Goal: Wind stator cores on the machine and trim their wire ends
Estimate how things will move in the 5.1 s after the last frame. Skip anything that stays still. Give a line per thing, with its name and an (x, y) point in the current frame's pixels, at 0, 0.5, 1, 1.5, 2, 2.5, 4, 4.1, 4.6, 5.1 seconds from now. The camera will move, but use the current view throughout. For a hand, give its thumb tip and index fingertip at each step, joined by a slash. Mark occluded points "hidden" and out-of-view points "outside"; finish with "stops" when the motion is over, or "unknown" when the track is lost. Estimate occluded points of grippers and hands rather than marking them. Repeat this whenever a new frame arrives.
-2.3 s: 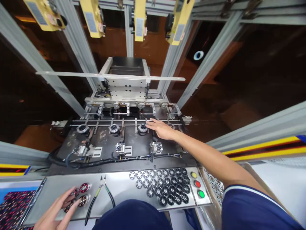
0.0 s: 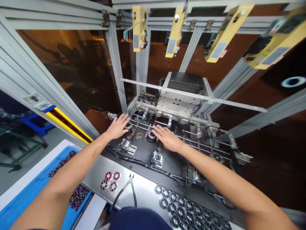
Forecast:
left hand: (129, 129)/(129, 119) (95, 180)/(89, 170) unknown
right hand: (164, 139)/(153, 132) outside outside outside outside outside outside outside outside outside

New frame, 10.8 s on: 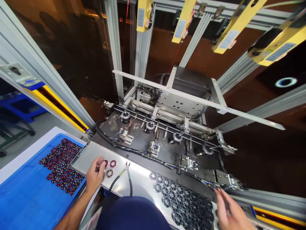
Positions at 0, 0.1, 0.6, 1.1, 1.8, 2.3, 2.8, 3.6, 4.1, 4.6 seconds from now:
left hand: (105, 163)/(102, 157) (102, 163)/(99, 157) (87, 162)/(88, 153) (124, 122)/(125, 115) (126, 125)/(128, 117) (127, 122)/(126, 112) (148, 134)/(150, 127) (147, 136)/(152, 128) (162, 139)/(160, 131) (174, 147)/(180, 140)
right hand: (212, 190)/(212, 181) (192, 170)/(191, 162) (125, 121)/(126, 120) (128, 113)/(131, 113) (142, 127)/(143, 126) (151, 131)/(151, 132) (152, 123)/(154, 122) (176, 131)/(177, 131) (182, 140)/(183, 140) (183, 130)/(184, 128)

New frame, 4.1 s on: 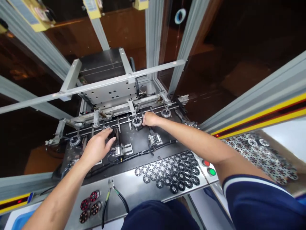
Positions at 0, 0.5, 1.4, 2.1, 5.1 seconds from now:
left hand: (115, 138)/(113, 131) (136, 134)/(139, 123) (153, 127)/(153, 120) (164, 129)/(171, 115) (83, 222)/(67, 218)
right hand: (140, 122)/(142, 121) (136, 112)/(138, 109) (169, 113)/(170, 112) (167, 105)/(169, 103) (206, 181)/(212, 170)

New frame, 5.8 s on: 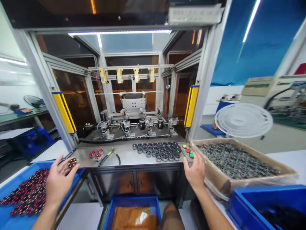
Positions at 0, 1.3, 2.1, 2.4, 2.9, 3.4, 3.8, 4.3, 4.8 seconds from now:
copper-wound stator core: (72, 164) (120, 213) (122, 216) (127, 217) (124, 214) (126, 224) (127, 225) (123, 220) (124, 224)
left hand: (81, 163)/(67, 155) (123, 225)/(110, 191) outside/(118, 193) outside/(119, 197) outside/(126, 202) outside/(126, 210) outside/(126, 211) outside/(124, 207) outside/(126, 208)
right hand: (182, 158)/(187, 152) outside (131, 229)/outside (132, 225)/(139, 215) (133, 212)/(137, 219) (132, 215)/(135, 219) (132, 221)/(136, 208) (132, 224)/(135, 211) (133, 217)/(135, 222)

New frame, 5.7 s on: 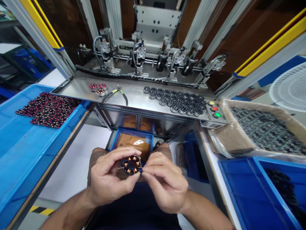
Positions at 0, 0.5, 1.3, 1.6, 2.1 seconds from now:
copper-wound stator core: (132, 165) (137, 174) (141, 171) (143, 164) (145, 160)
left hand: (136, 170)/(136, 153) (142, 188)/(145, 162) (147, 181)/(141, 163) (147, 192)/(143, 150) (135, 170)/(146, 155)
right hand: (146, 172)/(142, 172) (145, 195)/(141, 180) (156, 173)/(152, 174) (156, 167)/(153, 170) (156, 163)/(154, 167)

